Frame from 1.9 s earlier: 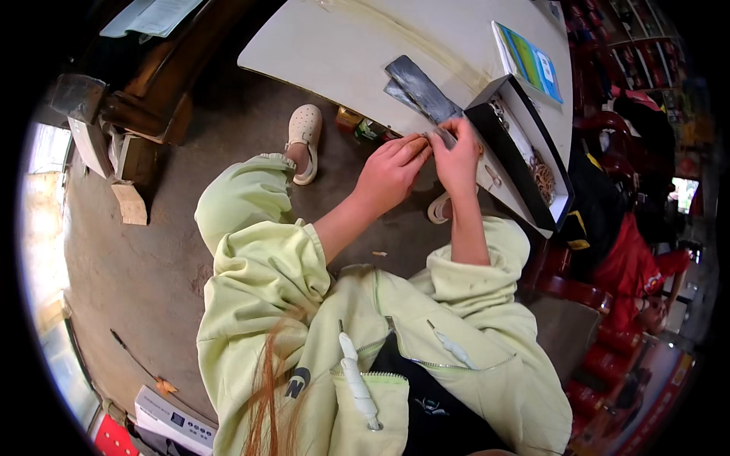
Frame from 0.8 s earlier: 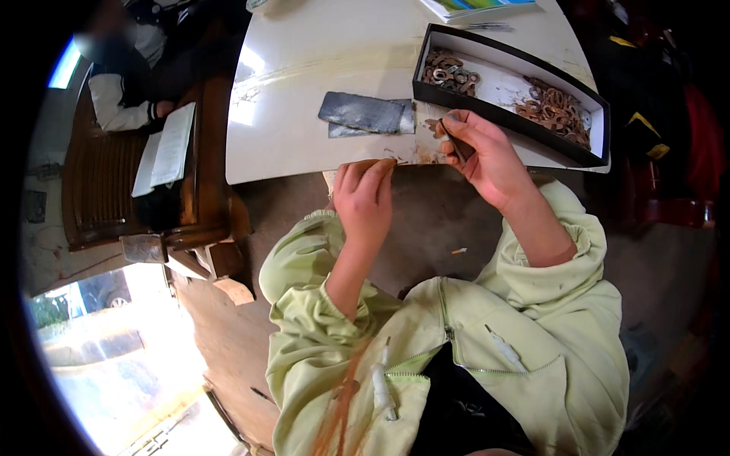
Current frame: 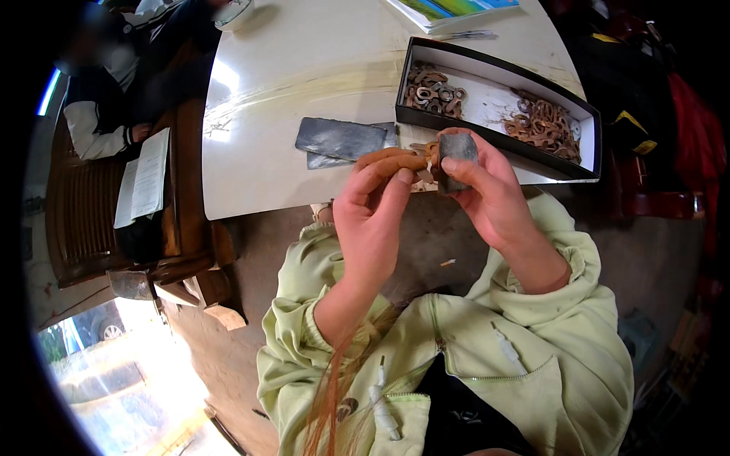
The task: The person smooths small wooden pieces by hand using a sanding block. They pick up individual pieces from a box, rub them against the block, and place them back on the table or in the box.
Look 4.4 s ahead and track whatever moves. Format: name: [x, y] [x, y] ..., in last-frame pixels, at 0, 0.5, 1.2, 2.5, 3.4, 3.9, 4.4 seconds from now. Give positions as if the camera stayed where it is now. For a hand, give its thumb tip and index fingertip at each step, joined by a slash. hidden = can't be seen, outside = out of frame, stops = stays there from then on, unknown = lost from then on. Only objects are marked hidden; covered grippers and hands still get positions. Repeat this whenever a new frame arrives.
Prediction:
small flat brown piece with ring and tabs: [417, 166] [416, 156] [425, 160] [420, 163] [435, 169] stops
folded gray sandpaper with tan backing: [457, 160] [461, 162] [479, 163] [473, 160] [492, 159] [489, 155] [483, 153]
left hand: [404, 175]/[414, 163] [408, 169]/[409, 155] [425, 185]/[412, 170] [410, 170]/[414, 161] [424, 187]/[422, 165] stops
right hand: [450, 158]/[441, 139] [453, 166]/[443, 147] [457, 173]/[460, 154] [452, 166]/[457, 147] [473, 169]/[475, 151] [473, 160]/[474, 142] [468, 170]/[470, 147]

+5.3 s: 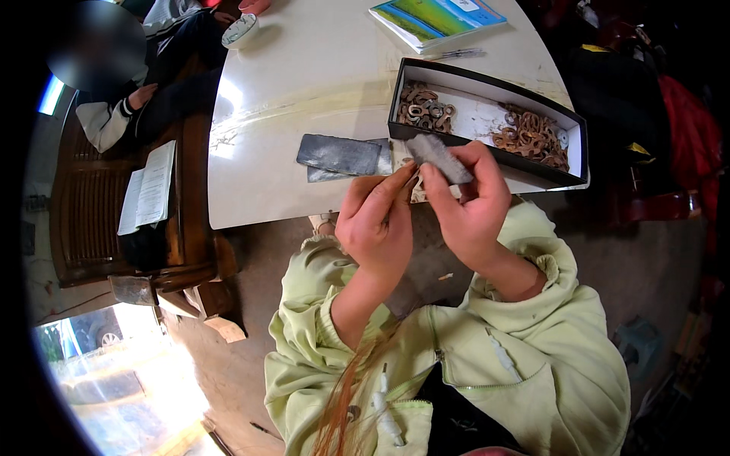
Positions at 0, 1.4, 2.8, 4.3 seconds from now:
small flat brown piece with ring and tabs: [411, 178] [405, 174] [409, 179] [383, 178]
folded gray sandpaper with tan backing: [439, 158] [462, 137] [418, 218] [406, 209]
left hand: [404, 179]/[406, 162] [384, 166]/[421, 165] [393, 186]/[401, 170] [370, 185]/[382, 180]
right hand: [429, 168]/[442, 161] [456, 150]/[461, 135] [436, 216]/[418, 196] [428, 212]/[404, 187]

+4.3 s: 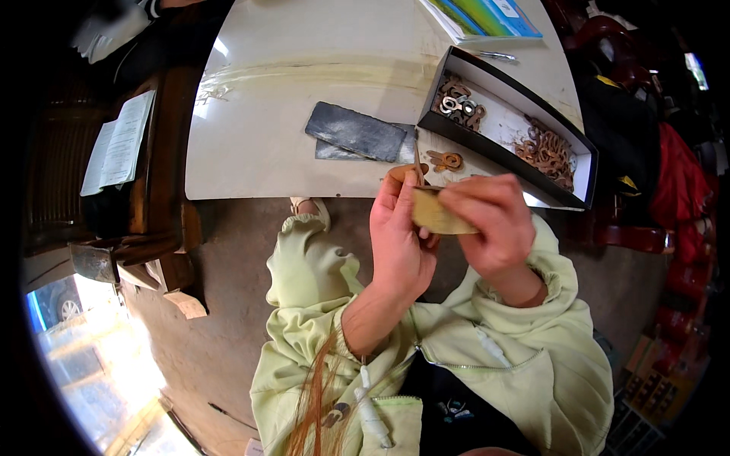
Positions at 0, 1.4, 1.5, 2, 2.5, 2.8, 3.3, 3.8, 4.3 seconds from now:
small flat brown piece with ring and tabs: [419, 173] [456, 191] [449, 182] [450, 178] [452, 188] [450, 194] [448, 193] [443, 195] [450, 201]
folded gray sandpaper with tan backing: [441, 212] [481, 217] [459, 217] [457, 203] [487, 166] [480, 168] [477, 174] [466, 180] [484, 170]
left hand: [403, 178]/[417, 175] [436, 184]/[452, 179] [430, 182]/[442, 178] [433, 190]/[437, 189] [435, 182]/[452, 185] [437, 181]/[447, 189] [436, 184]/[440, 192] [432, 184]/[438, 193] [433, 186]/[450, 186]
right hand: [459, 218]/[451, 190] [471, 210]/[479, 192] [460, 218]/[464, 194] [465, 203]/[465, 182] [478, 176]/[483, 153] [467, 175]/[480, 160] [464, 174]/[474, 165] [460, 179]/[469, 169] [475, 176]/[479, 159]

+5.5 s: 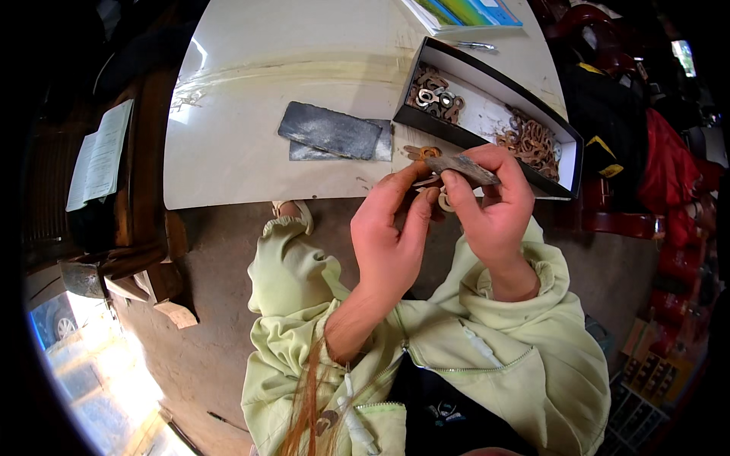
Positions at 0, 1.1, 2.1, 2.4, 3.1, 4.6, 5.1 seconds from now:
small flat brown piece with ring and tabs: [425, 182] [455, 188] [429, 157] [435, 160] [413, 146] [395, 285] [376, 239]
folded gray sandpaper with tan backing: [462, 170] [498, 161] [511, 139] [490, 150] [454, 133] [456, 274] [440, 230]
left hand: [424, 189]/[424, 168] [439, 191]/[443, 175] [417, 166]/[426, 159] [425, 170]/[432, 159] [421, 159]/[427, 149] [401, 299]/[406, 280] [382, 251]/[387, 236]
right hand: [451, 172]/[461, 165] [489, 168]/[492, 162] [502, 147]/[512, 138] [482, 154]/[492, 141] [445, 136]/[453, 126] [437, 288]/[444, 282] [437, 246]/[449, 214]

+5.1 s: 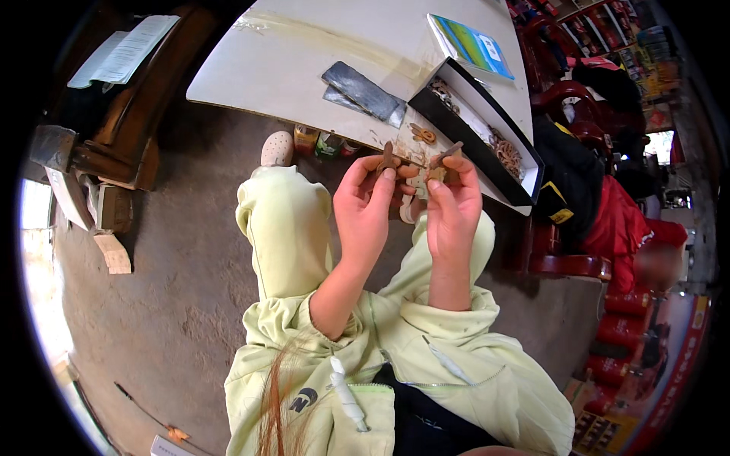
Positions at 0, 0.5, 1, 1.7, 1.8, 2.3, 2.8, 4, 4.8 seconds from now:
small flat brown piece with ring and tabs: [388, 161] [389, 168] [395, 172] [392, 171] [390, 170] [401, 176] [391, 173] stops
folded gray sandpaper with tan backing: [437, 171] [430, 177] [434, 185] [435, 187] [434, 185] [441, 188] [430, 194] [424, 193] [425, 190]
left hand: [391, 170]/[396, 162] [389, 176]/[393, 168] [397, 180]/[401, 175] [395, 178]/[398, 173] [393, 178]/[397, 173] [403, 185]/[401, 175] [393, 180]/[393, 170] stops
right hand: [432, 184]/[447, 159] [419, 189]/[440, 152] [439, 177]/[444, 156] [439, 176]/[440, 168] [438, 176]/[438, 166] [433, 178]/[434, 172] [438, 182]/[435, 163] [423, 181]/[429, 170] [428, 177]/[434, 166]

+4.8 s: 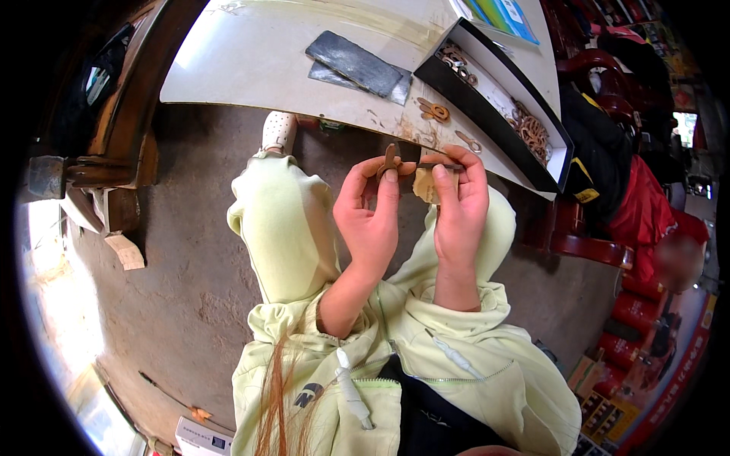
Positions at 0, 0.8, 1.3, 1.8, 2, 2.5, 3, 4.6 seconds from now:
small flat brown piece with ring and tabs: [390, 161] [382, 164] [392, 165] [389, 159] [391, 158] [415, 175] [404, 175] [423, 176]
folded gray sandpaper with tan backing: [435, 182] [423, 181] [415, 178] [427, 180] [421, 177] [432, 180] [431, 186] [435, 204]
left hand: [391, 171]/[392, 160] [383, 174]/[381, 161] [390, 177]/[388, 163] [390, 172]/[392, 161] [391, 168]/[393, 158] [411, 182]/[417, 173] [402, 182]/[407, 169] [408, 195]/[419, 178]
right hand: [438, 167]/[446, 153] [416, 175]/[428, 158] [427, 170]/[438, 156] [437, 166]/[434, 163] [427, 169]/[425, 166] [446, 168]/[446, 162] [421, 191]/[437, 182] [429, 178]/[441, 184]

